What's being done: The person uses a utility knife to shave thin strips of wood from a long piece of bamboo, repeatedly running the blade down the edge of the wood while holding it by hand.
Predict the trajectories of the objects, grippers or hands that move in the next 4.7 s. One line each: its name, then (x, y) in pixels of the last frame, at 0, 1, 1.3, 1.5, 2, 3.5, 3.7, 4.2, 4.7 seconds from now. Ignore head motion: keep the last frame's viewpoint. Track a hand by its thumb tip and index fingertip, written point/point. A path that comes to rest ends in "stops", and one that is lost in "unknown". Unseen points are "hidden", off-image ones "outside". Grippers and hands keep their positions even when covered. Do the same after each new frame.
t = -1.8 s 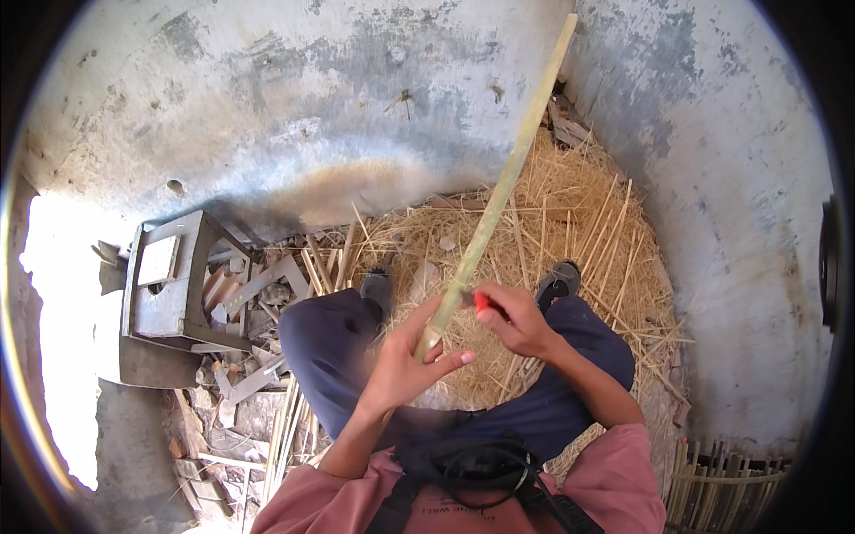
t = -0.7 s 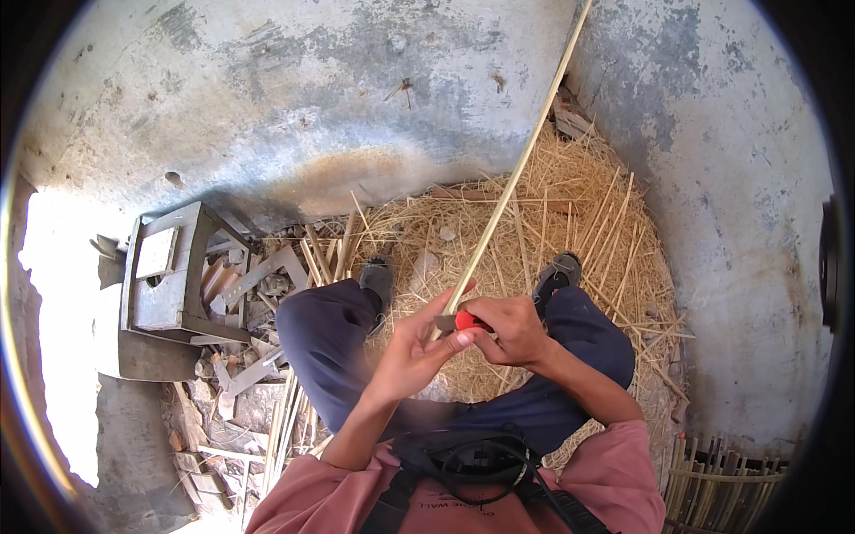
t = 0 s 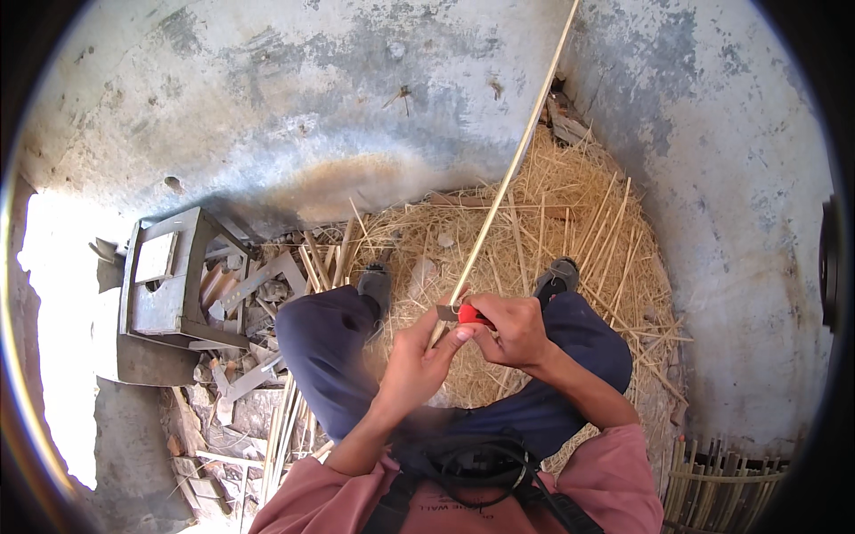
long bamboo strip: (508, 178) (498, 187) (496, 189) (493, 202) (568, 270) (486, 182) (492, 181) (499, 188) (495, 188)
red utility knife: (468, 315) (469, 301) (467, 302) (486, 269) (581, 163) (456, 326) stops
left hand: (469, 330)/(459, 294) (457, 334)/(436, 299) (452, 339)/(434, 302) (449, 351)/(435, 313) (447, 397)/(444, 359) (465, 354)/(417, 298) (463, 348)/(422, 301) (463, 345)/(427, 310) (461, 341)/(425, 313)
right hand: (464, 324)/(469, 306) (462, 314)/(470, 300) (461, 308)/(470, 294) (479, 278)/(485, 269) (577, 165)/(570, 168) (453, 343)/(455, 321) (449, 346)/(449, 321) (448, 347)/(447, 321) (447, 341)/(454, 325)

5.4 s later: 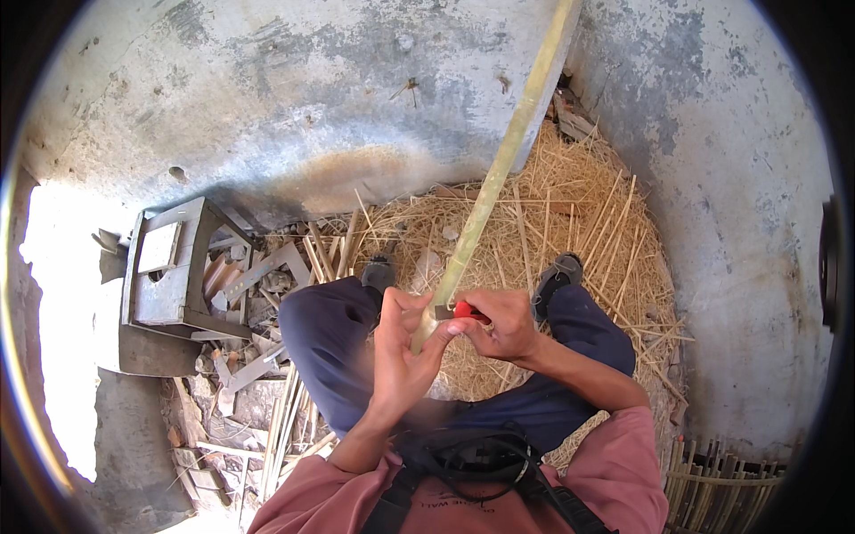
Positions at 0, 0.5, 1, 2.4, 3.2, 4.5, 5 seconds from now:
long bamboo strip: (498, 174) (493, 173) (494, 174) (495, 164) (504, 224) (504, 173) (506, 176)
red utility knife: (464, 311) (465, 314) (462, 315) (470, 293) (561, 168) (462, 321) (463, 327)
left hand: (457, 320)/(424, 304) (466, 327)/(427, 293) (463, 326)/(428, 302) (457, 310)/(424, 296) (440, 352)/(421, 349) (474, 346)/(451, 292) (472, 350)/(456, 294)
right hand: (450, 321)/(457, 304) (454, 328)/(460, 307) (453, 330)/(458, 311) (460, 295)/(473, 279) (555, 167)/(557, 166) (452, 340)/(459, 319) (454, 344)/(462, 323)

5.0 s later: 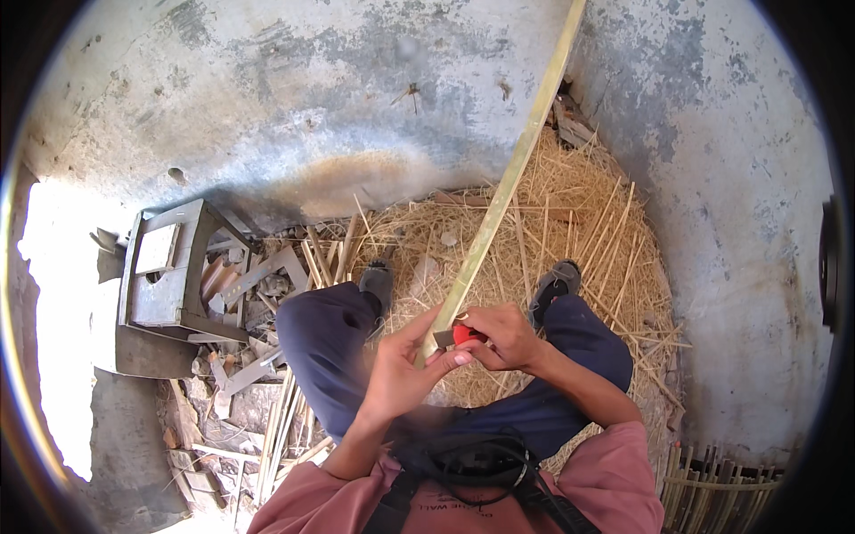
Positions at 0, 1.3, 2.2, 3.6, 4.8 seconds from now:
long bamboo strip: (508, 184) (505, 180) (500, 178) (536, 219) (508, 189)
red utility knife: (462, 335) (473, 306) (460, 313) (572, 163) (465, 329)
left hand: (471, 357)/(456, 302) (471, 334)/(439, 288) (458, 325)/(446, 308) (440, 366)/(438, 342) (460, 349)/(428, 310)
right hand: (453, 351)/(462, 330) (463, 321)/(471, 302) (456, 324)/(462, 304) (561, 162)/(563, 160) (459, 342)/(463, 322)

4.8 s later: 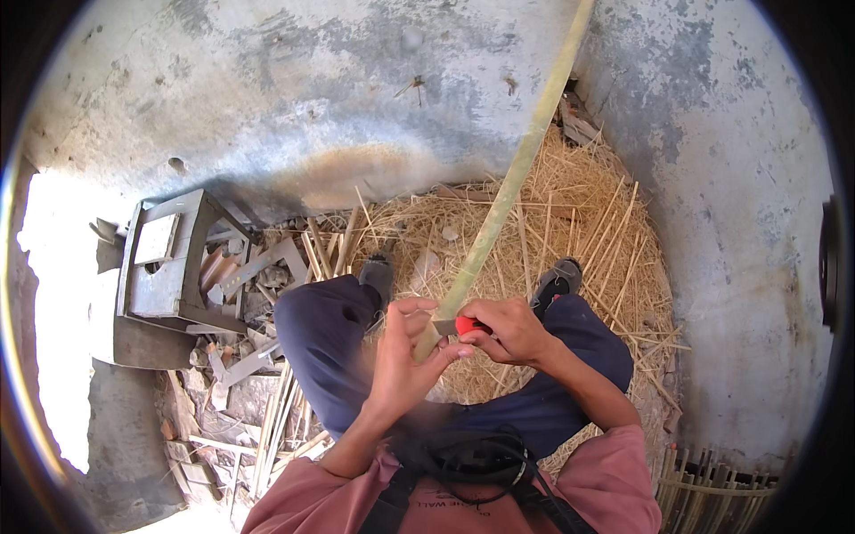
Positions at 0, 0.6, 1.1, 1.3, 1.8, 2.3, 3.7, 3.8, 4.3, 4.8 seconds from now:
long bamboo strip: (512, 184) (511, 185) (504, 180) (499, 180) (503, 174) (503, 195) (491, 238) (493, 235) (506, 215) (528, 198)
red utility knife: (465, 326) (464, 327) (463, 323) (463, 318) (468, 307) (498, 260) (593, 186) (569, 196) (507, 295) (467, 348)
left hand: (460, 346)/(428, 306) (464, 341)/(430, 313) (464, 335)/(430, 310) (462, 330)/(429, 309) (463, 322)/(427, 305) (456, 330)/(426, 318) (423, 373)/(403, 359) (426, 373)/(403, 357) (463, 383)/(426, 344) (471, 367)/(442, 335)
right hand: (459, 339)/(463, 319) (458, 338)/(463, 321) (458, 334)/(464, 319) (455, 330)/(464, 314) (460, 318)/(470, 301) (488, 270)/(498, 260) (593, 162)/(579, 168) (569, 198)/(567, 202) (499, 307)/(500, 297) (458, 362)/(461, 340)

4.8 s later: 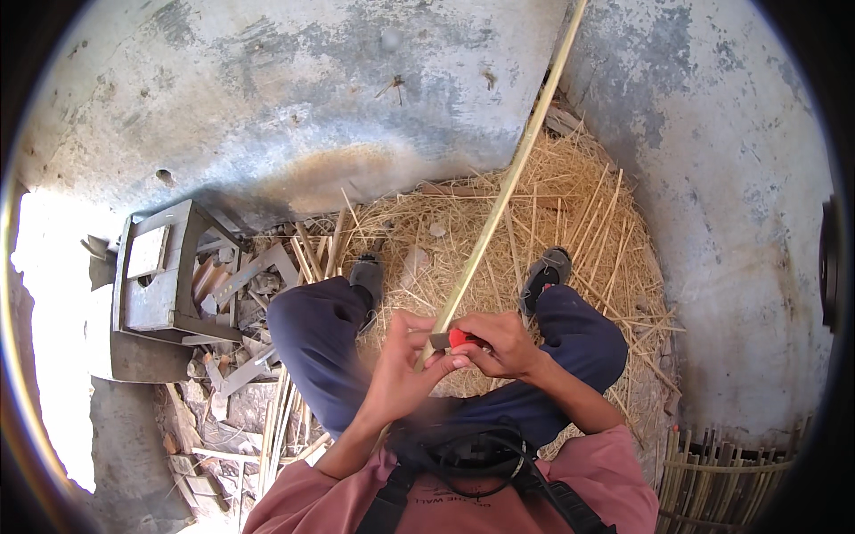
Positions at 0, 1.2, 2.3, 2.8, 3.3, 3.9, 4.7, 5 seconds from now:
long bamboo strip: (509, 187) (499, 182) (492, 189) (492, 189) (490, 186) (494, 210) (493, 214) (454, 229)
red utility knife: (458, 338) (461, 324) (456, 316) (463, 297) (461, 292) (516, 215) (569, 143) (566, 179)
left hand: (463, 356)/(433, 326) (466, 338)/(442, 323) (452, 329)/(438, 323) (460, 315)/(440, 317) (448, 313)/(434, 315) (447, 328)/(432, 331) (433, 355)/(418, 353) (405, 334)/(407, 358)
right hand: (451, 352)/(452, 330) (457, 336)/(460, 314) (452, 327)/(459, 309) (460, 307)/(467, 291) (460, 300)/(466, 285) (501, 229)/(506, 219) (562, 140)/(564, 139) (556, 171)/(559, 168)

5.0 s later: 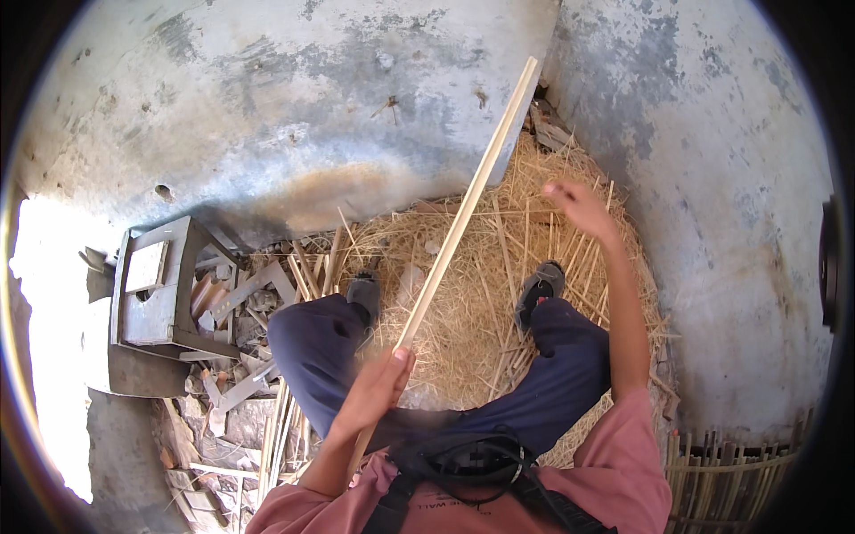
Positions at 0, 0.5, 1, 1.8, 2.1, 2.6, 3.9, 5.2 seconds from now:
long bamboo strip: (450, 247) (466, 240) (494, 249) (464, 223) (461, 220) (469, 209) (465, 200) (475, 267)
red utility knife: (557, 195) (541, 215) (555, 220) (458, 308) (443, 325) (437, 317) (445, 295) (531, 199)
left hand: (404, 348)/(407, 372) (406, 346)/(412, 377) (422, 346)/(430, 376) (407, 320)/(433, 337) (438, 339)/(429, 324) (439, 326)/(433, 328) (440, 317)/(433, 336) (426, 381)/(411, 404)
right hand: (548, 188)/(551, 185) (520, 202)/(505, 193) (528, 211)/(521, 202) (455, 320)/(461, 298) (445, 337)/(448, 317) (444, 330)/(443, 308) (450, 307)/(452, 285) (527, 203)/(530, 194)

